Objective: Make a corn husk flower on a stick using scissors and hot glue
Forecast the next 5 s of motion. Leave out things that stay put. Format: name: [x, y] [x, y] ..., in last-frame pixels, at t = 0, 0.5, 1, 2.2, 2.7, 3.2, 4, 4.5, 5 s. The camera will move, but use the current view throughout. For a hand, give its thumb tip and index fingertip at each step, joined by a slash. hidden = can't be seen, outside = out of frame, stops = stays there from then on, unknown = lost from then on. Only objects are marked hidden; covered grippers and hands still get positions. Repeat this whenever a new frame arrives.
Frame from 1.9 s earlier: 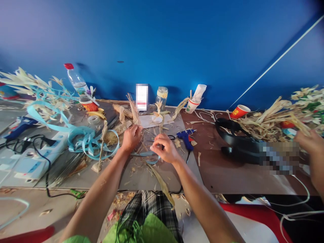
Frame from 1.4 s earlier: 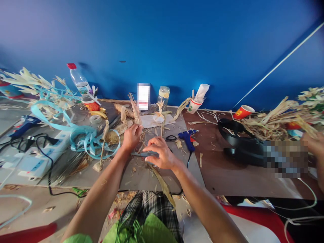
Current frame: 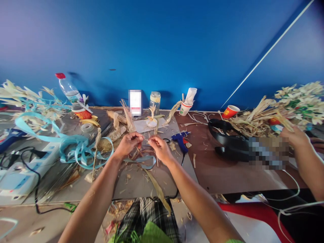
small narrow corn husk strip: [138, 138] [137, 136] [143, 138] [142, 137] [146, 139] [147, 139] [144, 136] [147, 139] [148, 139]
left hand: [143, 138]/[143, 139] [138, 133]/[137, 135] [145, 137]/[143, 139] [146, 137]/[144, 141] [148, 138]/[146, 142] [149, 139]/[147, 143] [145, 136]/[147, 138] [147, 136]/[145, 147] [150, 140]/[149, 141]
right hand: [149, 141]/[149, 143] [147, 143]/[148, 148] [144, 145]/[144, 142] [164, 133]/[159, 141] [150, 142]/[148, 141] [153, 137]/[153, 145] [155, 135]/[156, 145] [152, 138]/[152, 148] [153, 137]/[154, 147]

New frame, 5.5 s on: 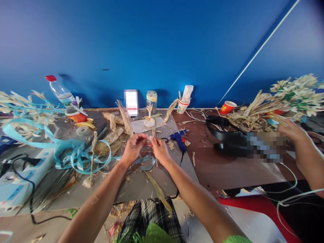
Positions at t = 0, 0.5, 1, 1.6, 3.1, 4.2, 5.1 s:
left hand: [147, 140]/[145, 138] [145, 140]/[144, 136] [149, 141]/[148, 139] [145, 138]/[146, 139] [149, 143]/[147, 134] [146, 139]/[142, 131] [147, 140]/[144, 133]
right hand: [151, 137]/[152, 147] [150, 137]/[151, 145] [155, 135]/[153, 142] [149, 138]/[148, 146] [149, 141]/[147, 142] [150, 138]/[151, 142] [152, 137]/[154, 146]

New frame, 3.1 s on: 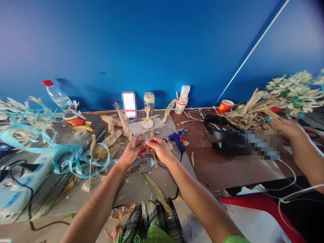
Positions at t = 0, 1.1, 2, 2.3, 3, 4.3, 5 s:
left hand: [147, 144]/[145, 135] [143, 141]/[140, 133] [145, 142]/[142, 135] [148, 145]/[145, 137] [142, 140]/[138, 135] [142, 141]/[140, 136] [145, 145]/[145, 138]
right hand: [146, 143]/[145, 144] [148, 140]/[149, 144] [150, 138]/[152, 148] [151, 137]/[154, 148] [151, 146]/[141, 141] [146, 143]/[149, 150] [147, 144]/[149, 147]

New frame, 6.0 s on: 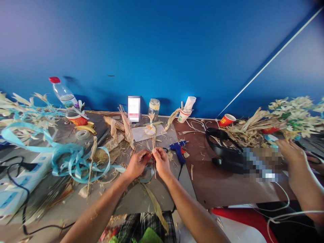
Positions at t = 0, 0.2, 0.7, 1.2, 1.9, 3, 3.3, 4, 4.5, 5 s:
left hand: [150, 155]/[150, 159] [149, 153]/[148, 160] [151, 155]/[148, 163] [149, 153]/[145, 162] [150, 155]/[148, 163] [150, 155]/[147, 163] [149, 155]/[144, 162] [138, 146]/[139, 146] [129, 146]/[133, 141] [129, 143]/[131, 141]
right hand: [154, 150]/[153, 154] [156, 149]/[152, 148] [151, 152]/[151, 155] [150, 155]/[150, 152] [152, 151]/[152, 154] [150, 153]/[151, 156] [152, 151]/[152, 156] [157, 148]/[156, 151] [161, 146]/[159, 149] [161, 146]/[159, 148]

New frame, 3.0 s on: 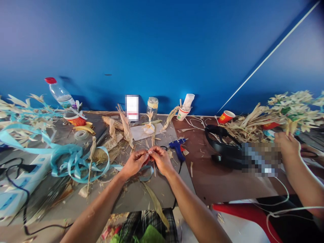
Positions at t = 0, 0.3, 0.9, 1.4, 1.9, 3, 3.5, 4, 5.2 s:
small narrow corn husk strip: [148, 153] [148, 151] hidden hidden hidden hidden hidden [137, 144] [148, 151]
left hand: [149, 153]/[146, 162] [148, 153]/[143, 160] [137, 144]/[138, 145] [128, 145]/[132, 140] [128, 142]/[130, 140] [134, 147]/[140, 144] [136, 155]/[139, 156] [136, 146]/[137, 146] [148, 151]/[147, 157]
right hand: [149, 152]/[150, 154] [151, 149]/[152, 154] [156, 146]/[155, 150] [159, 144]/[158, 147] stops

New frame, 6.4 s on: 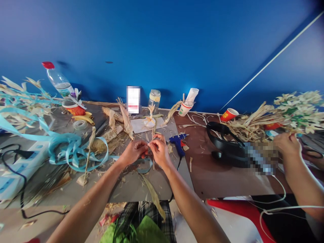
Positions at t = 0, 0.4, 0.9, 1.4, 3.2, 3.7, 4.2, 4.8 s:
small narrow corn husk strip: [148, 144] [147, 137] [132, 127] [130, 126] hidden hidden hidden [123, 130]
left hand: [149, 147]/[148, 151] [144, 142]/[143, 145] [132, 133]/[130, 134] [130, 132]/[129, 134] unknown
right hand: [150, 143]/[150, 146] [155, 141]/[154, 140] [164, 137]/[163, 135] [160, 139]/[160, 136] [82, 131]/[82, 132] [87, 132]/[84, 133] [89, 135]/[88, 134] [97, 111]/[97, 112]

